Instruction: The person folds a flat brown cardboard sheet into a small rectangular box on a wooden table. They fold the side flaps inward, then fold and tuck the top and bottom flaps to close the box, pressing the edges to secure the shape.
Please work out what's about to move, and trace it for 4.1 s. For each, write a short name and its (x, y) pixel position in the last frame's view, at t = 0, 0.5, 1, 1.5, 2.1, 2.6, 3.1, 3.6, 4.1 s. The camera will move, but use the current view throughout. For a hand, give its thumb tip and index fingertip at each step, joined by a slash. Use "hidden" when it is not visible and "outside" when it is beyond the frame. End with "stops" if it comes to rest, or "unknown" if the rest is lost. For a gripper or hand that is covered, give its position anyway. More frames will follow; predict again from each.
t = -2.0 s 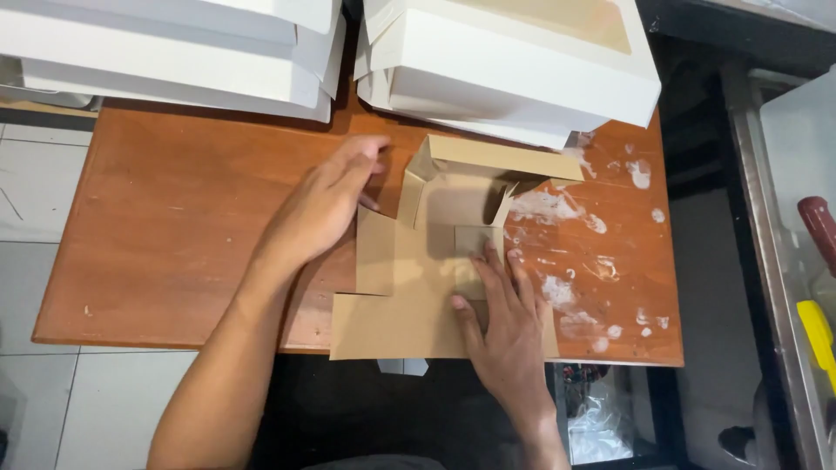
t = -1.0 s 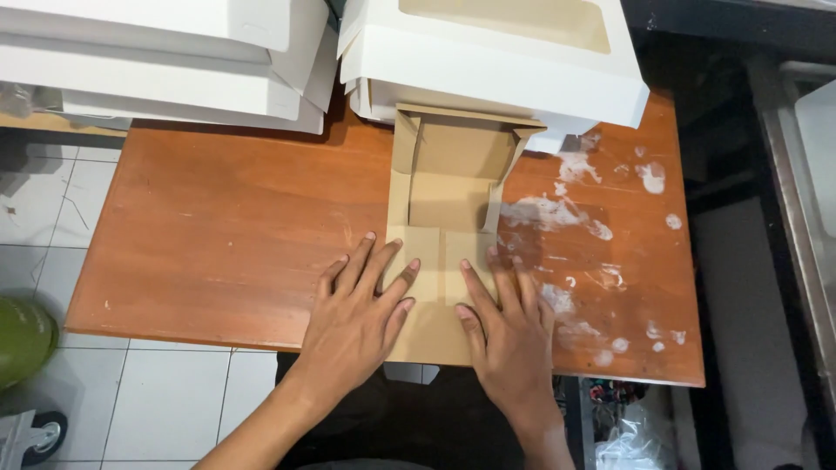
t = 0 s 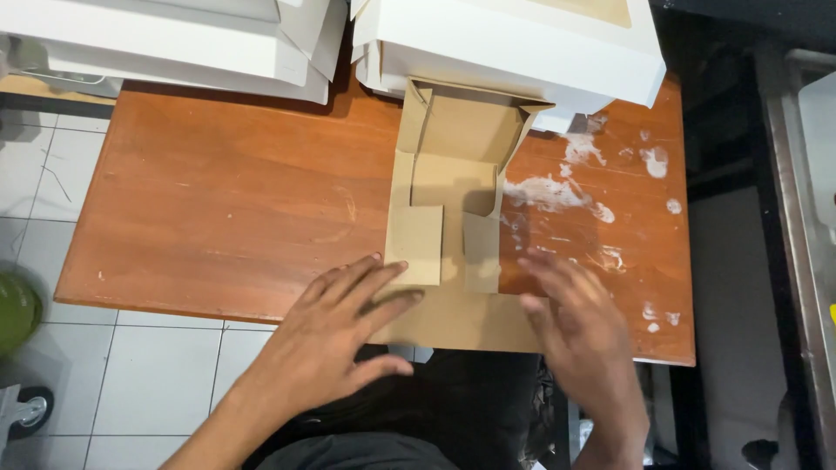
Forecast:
brown cardboard box: (451, 215) (451, 233) (451, 279) (445, 277) (449, 293) (449, 298) (450, 284) (458, 250) (471, 254)
left hand: (415, 370)/(419, 295) (395, 223)/(394, 182) (399, 219)/(421, 217) (397, 153)/(432, 187) (438, 230)/(436, 236) (441, 234)/(446, 237) (419, 209)/(416, 221) (394, 205)/(440, 187) (397, 231)/(434, 193)
right hand: (525, 299)/(520, 262) (492, 235)/(509, 212) (486, 252)/(505, 226) (501, 223)/(508, 232) (524, 245)/(495, 225) (475, 230)/(467, 238) (493, 212)/(482, 242) (514, 182)/(496, 201) (599, 294)/(600, 275)

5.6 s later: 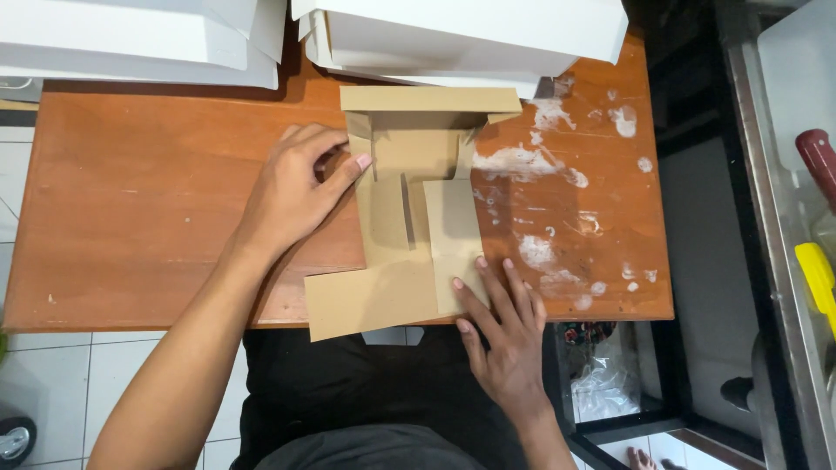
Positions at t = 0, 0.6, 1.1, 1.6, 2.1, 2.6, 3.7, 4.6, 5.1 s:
brown cardboard box: (418, 209) (413, 219) (413, 209) (416, 209) (416, 208) (426, 208) (428, 178) (425, 183) (427, 185)
left hand: (365, 158)/(352, 159) (321, 333)/(305, 298) (397, 343)/(385, 297) (381, 322)/(395, 303) (373, 317)/(395, 305) (393, 329)/(390, 305) (380, 255)/(368, 258) (413, 305)/(416, 261) (423, 328)/(401, 273)
right hand: (460, 319)/(458, 283) (468, 332)/(480, 277) (470, 337)/(470, 285) (471, 331)/(468, 291) (471, 329)/(474, 296) (460, 333)/(468, 305) (474, 262)/(476, 237) (443, 302)/(439, 267) (436, 326)/(458, 267)

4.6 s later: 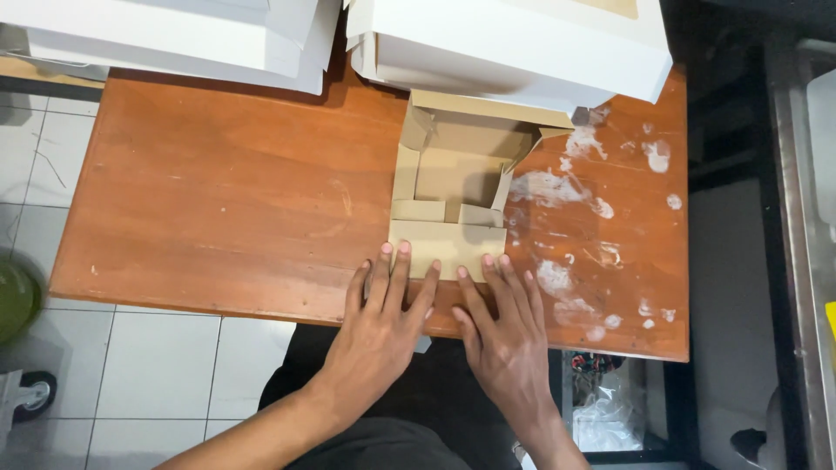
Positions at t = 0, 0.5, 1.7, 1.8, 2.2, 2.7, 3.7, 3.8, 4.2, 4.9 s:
brown cardboard box: (455, 187) (456, 188) (469, 186) (469, 193) (466, 203) (443, 217) (436, 241) (437, 240) (434, 245) (435, 249)
left hand: (428, 308)/(436, 263) (436, 333)/(420, 275) (411, 316)/(414, 275) (402, 287)/(402, 234) (402, 304)/(416, 300) (423, 336)/(422, 306) (359, 319)/(396, 268) (365, 321)/(400, 273) (382, 294)/(393, 249) (391, 296)/(391, 262)
right hand: (458, 308)/(459, 273) (449, 332)/(478, 275) (488, 324)/(500, 282) (509, 315)/(501, 287) (523, 327)/(504, 288) (458, 335)/(463, 309) (515, 331)/(508, 289) (518, 335)/(496, 282) (468, 312)/(465, 256) (444, 309)/(458, 266)

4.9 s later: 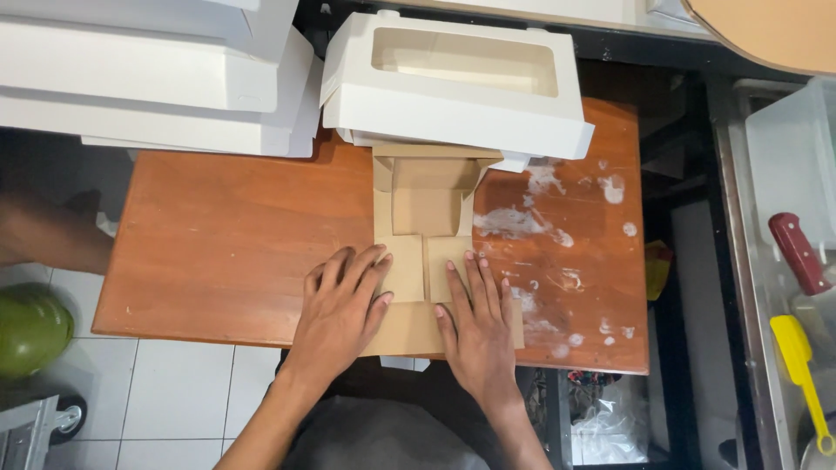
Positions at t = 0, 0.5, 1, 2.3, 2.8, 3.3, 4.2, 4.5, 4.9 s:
brown cardboard box: (426, 251) (427, 252) (428, 248) (430, 244) (423, 233) (431, 249) (434, 248) (439, 245) (446, 248)
left hand: (386, 295)/(385, 264) (365, 273)/(376, 241) (404, 196)/(378, 169) (382, 201)/(379, 204) (366, 183)/(363, 210) (384, 206)/(396, 194) (384, 236)/(394, 195) (395, 241)/(401, 186) (397, 255)/(409, 188)
right hand: (437, 307)/(449, 266) (473, 326)/(475, 289) (528, 313)/(545, 275) (483, 312)/(490, 283) (495, 299)/(497, 275) (497, 295)/(497, 274) (501, 280)/(505, 256) (494, 269)/(519, 239) (456, 254)/(508, 219)

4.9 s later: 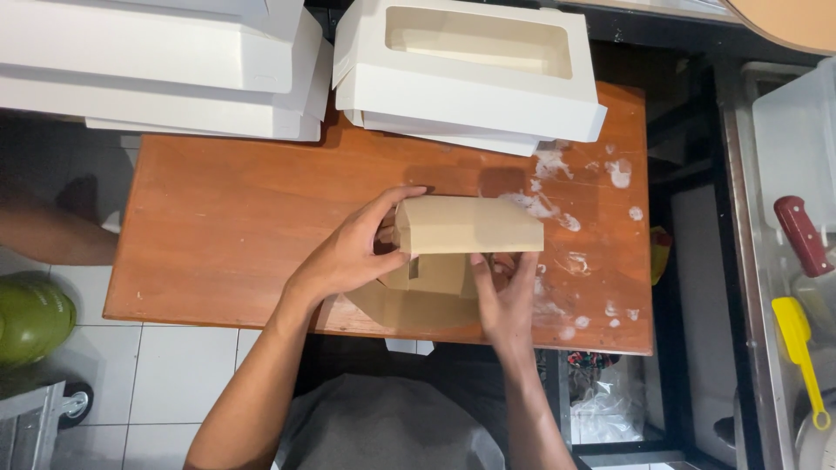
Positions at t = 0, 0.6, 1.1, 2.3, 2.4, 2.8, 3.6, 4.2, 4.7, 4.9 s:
brown cardboard box: (457, 251) (456, 250) (456, 253) (454, 255) (457, 252) (460, 253) (463, 239) (473, 234) (473, 232) (472, 226)
left hand: (407, 259)/(420, 189) (399, 244)/(414, 193) (395, 240)/(415, 193) (390, 247)/(415, 198) (390, 247)/(418, 198) (398, 243)/(420, 199) (380, 239)/(410, 194) (407, 249)/(419, 203) (410, 251)/(422, 200) (403, 248)/(422, 199)
right hand: (467, 256)/(519, 220) (517, 256)/(535, 217) (514, 248)/(519, 222) (513, 284)/(528, 293) (512, 272)/(526, 288) (426, 309)/(445, 317) (443, 303)/(447, 310) (508, 283)/(505, 287) (455, 297)/(497, 256) (449, 280)/(511, 238)

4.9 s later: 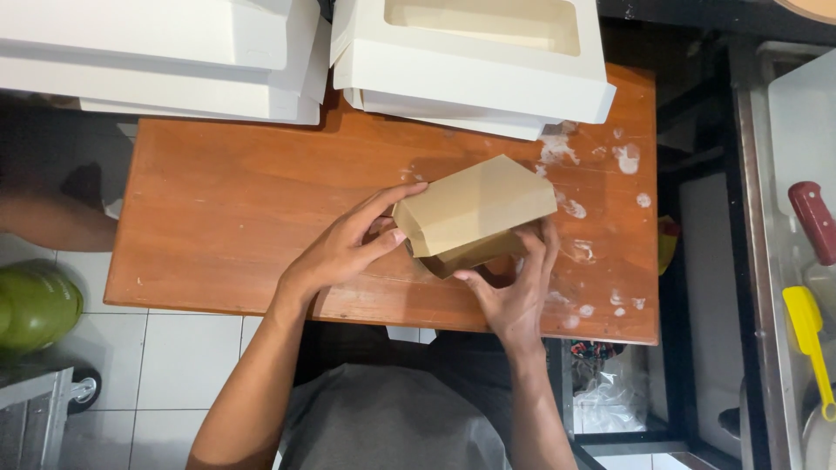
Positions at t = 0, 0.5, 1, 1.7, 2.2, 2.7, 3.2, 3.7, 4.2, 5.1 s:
brown cardboard box: (475, 215) (480, 213) (465, 215) (462, 231) (455, 240) (460, 242) (451, 241) (461, 240) (464, 227) (465, 230)
left hand: (405, 238)/(424, 187) (419, 253)/(427, 190) (390, 242)/(398, 190) (409, 279)/(401, 183) (394, 271)/(406, 189) (392, 260)/(413, 187) (389, 258)/(401, 184) (387, 265)/(404, 188) (396, 276)/(401, 188) (404, 280)/(400, 185)
right hand: (452, 270)/(516, 228) (461, 258)/(547, 233) (456, 273)/(535, 221) (471, 282)/(528, 249) (488, 285)/(507, 255) (498, 283)/(514, 257) (502, 279)/(504, 254) (539, 279)/(530, 246) (550, 243)/(542, 211) (553, 248)/(543, 199)

